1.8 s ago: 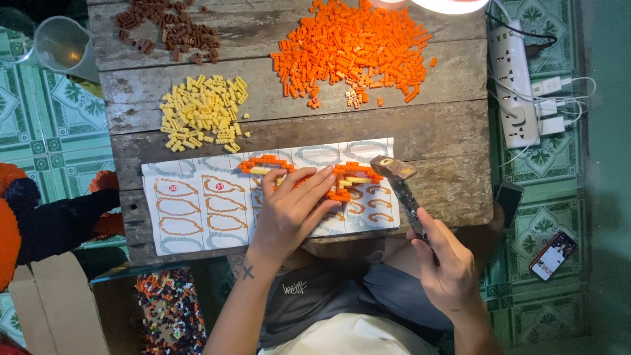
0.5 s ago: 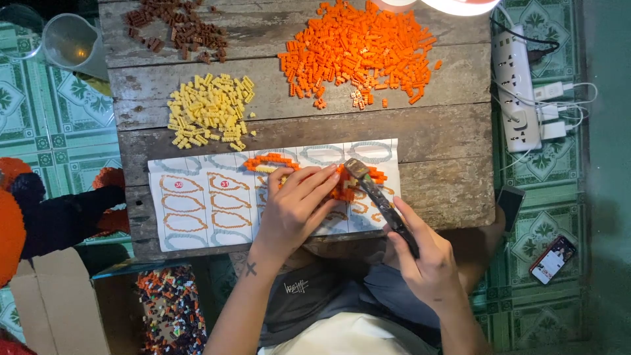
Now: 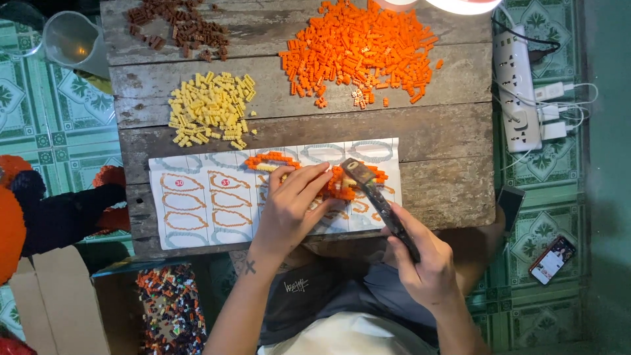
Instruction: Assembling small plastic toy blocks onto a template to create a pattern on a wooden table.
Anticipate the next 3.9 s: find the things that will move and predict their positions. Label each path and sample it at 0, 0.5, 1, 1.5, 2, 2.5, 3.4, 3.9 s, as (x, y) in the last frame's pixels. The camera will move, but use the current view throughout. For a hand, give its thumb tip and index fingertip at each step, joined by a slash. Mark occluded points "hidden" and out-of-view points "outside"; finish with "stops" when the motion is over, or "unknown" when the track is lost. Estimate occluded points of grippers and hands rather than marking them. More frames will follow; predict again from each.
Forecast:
paint-splattered hammer: (382, 205) (367, 209) (364, 212) (372, 210) (372, 210) (363, 219) (377, 228) (377, 226)
right hand: (392, 240)/(396, 208) (383, 245)/(382, 213) (382, 248)/(379, 221) (387, 249)/(385, 219) (388, 251)/(385, 226) (385, 262)/(379, 236) (391, 264)/(387, 237) (394, 262)/(388, 240)

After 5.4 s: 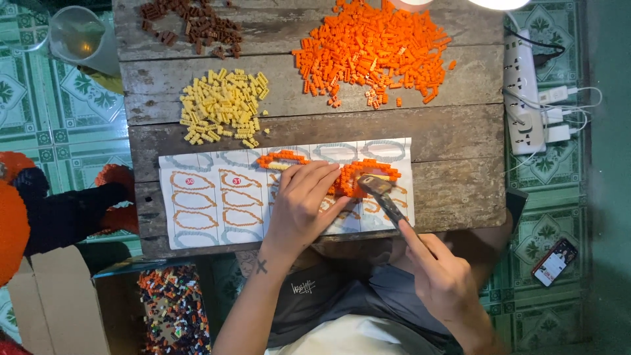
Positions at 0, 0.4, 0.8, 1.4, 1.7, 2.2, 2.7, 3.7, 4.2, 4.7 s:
paint-splattered hammer: (394, 214) (398, 208) (403, 205) (418, 209) (430, 207) (420, 212) (431, 210) (408, 212) (394, 212) (384, 223)
right hand: (414, 249)/(405, 224) (418, 243)/(407, 217) (427, 245)/(415, 217) (429, 247)/(425, 221) (443, 245)/(441, 218) (433, 247)/(430, 223) (441, 248)/(441, 222) (422, 248)/(419, 222) (412, 246)/(404, 222) (408, 257)/(394, 235)

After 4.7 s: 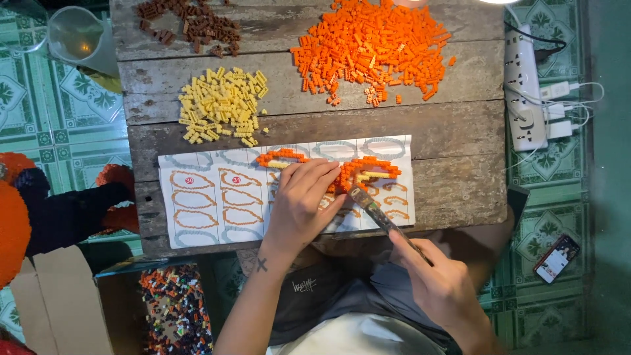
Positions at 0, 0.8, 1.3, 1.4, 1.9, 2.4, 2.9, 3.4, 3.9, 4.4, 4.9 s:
paint-splattered hammer: (384, 222) (379, 234) (398, 217) (398, 213) (417, 201) (418, 195) (406, 202) (398, 195) (384, 199) (371, 213) (403, 209)
right hand: (408, 256)/(394, 234) (410, 267)/(384, 243) (412, 256)/(403, 225) (413, 253)/(406, 221) (425, 240)/(423, 208) (426, 237)/(425, 202) (416, 242)/(413, 209) (406, 232)/(404, 200) (393, 235)/(388, 204) (386, 248)/(379, 222) (411, 245)/(412, 216)

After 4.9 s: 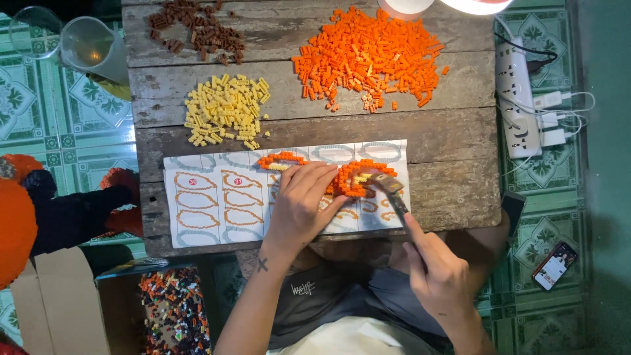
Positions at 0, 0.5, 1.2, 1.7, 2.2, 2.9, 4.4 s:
paint-splattered hammer: (401, 210) (418, 197) (378, 201) (372, 213) (397, 218) (452, 181) (460, 168)
orange and yellow block assembly: (327, 175) (328, 174) (329, 174) (328, 174) (328, 174) (326, 174) outside
left hand: (346, 197)/(337, 170) (346, 199)/(337, 170) (343, 195)/(337, 168) (344, 195)/(337, 169) (346, 198)/(337, 170) (349, 200)/(342, 168) (304, 22)/outside
right hand: (409, 246)/(409, 217) (419, 235)/(423, 204) (389, 236)/(385, 207) (387, 247)/(380, 220) (406, 251)/(405, 225) (461, 211)/(459, 186) (461, 203)/(464, 175)

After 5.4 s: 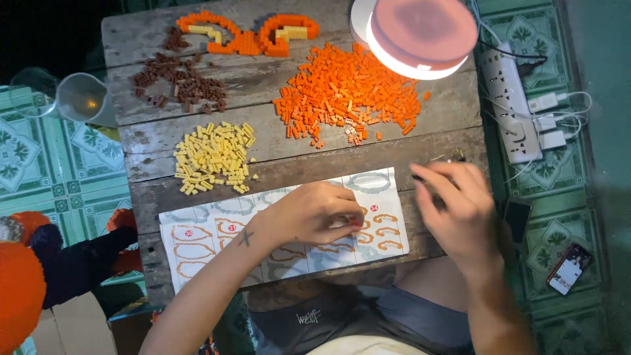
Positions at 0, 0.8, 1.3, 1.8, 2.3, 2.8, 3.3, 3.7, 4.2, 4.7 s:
left hand: (355, 230)/(358, 222) (351, 225)/(356, 220) (348, 216)/(356, 212) (352, 213)/(356, 208) (351, 217)/(355, 215) (348, 218)/(353, 214) (349, 219)/(346, 218) (350, 219)/(347, 217) stops
right hand: (419, 183)/(412, 172) (319, 147)/(325, 138) (331, 138)/(332, 134) (385, 204)/(381, 201) (389, 220)/(380, 215) (374, 223)/(366, 221) (365, 223)/(358, 223) (357, 222)/(355, 222) (359, 223)/(357, 221) (379, 200)/(376, 194)

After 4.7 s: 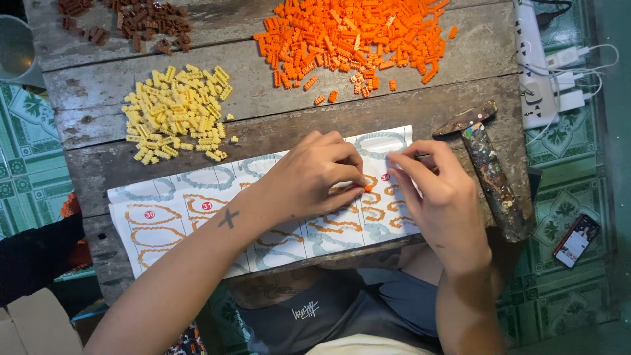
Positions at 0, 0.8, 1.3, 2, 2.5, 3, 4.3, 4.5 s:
small orange block cluster: (368, 188) (362, 185) (367, 182) (366, 184) (359, 153) hidden (331, 107) (329, 105)
tiny orange block: hidden hidden (375, 176) (372, 178) (364, 151) hidden hidden hidden
tiny orange block: hidden hidden hidden hidden hidden hidden (354, 68) (341, 82)
left hand: (361, 189)/(360, 186) (365, 176)/(373, 173) (362, 176)/(372, 170) (359, 175)/(370, 169) (356, 156)/(363, 146) (299, 86)/(304, 73) (327, 107)/(328, 94) (328, 107)/(328, 89)
right hand: (398, 164)/(394, 157) (369, 178)/(365, 186) (381, 173)/(379, 178) (378, 173)/(376, 182) (376, 152)/(367, 153) (381, 72)/(373, 66) (351, 74)/(356, 65) (342, 89)/(342, 78)

